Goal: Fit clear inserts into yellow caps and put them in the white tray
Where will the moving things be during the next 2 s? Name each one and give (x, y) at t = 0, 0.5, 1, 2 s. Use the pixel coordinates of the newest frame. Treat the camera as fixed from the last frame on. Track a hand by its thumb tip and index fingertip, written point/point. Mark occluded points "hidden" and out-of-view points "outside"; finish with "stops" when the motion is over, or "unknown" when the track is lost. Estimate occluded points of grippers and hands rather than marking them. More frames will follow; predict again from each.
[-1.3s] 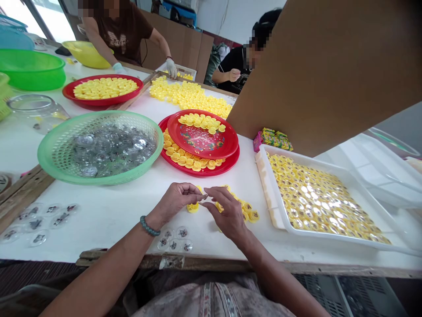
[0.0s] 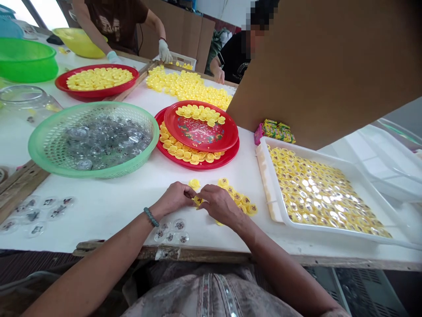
clear printed insert: (198, 199) (197, 200) (197, 198) (207, 192)
yellow cap: (198, 202) (197, 201) (197, 202) (206, 194)
left hand: (198, 204)/(198, 200) (197, 203)/(199, 200) (195, 200)/(198, 193) (195, 189)/(192, 187)
right hand: (200, 204)/(198, 202) (202, 201)/(195, 198) (200, 203)/(200, 203) (206, 194)/(206, 191)

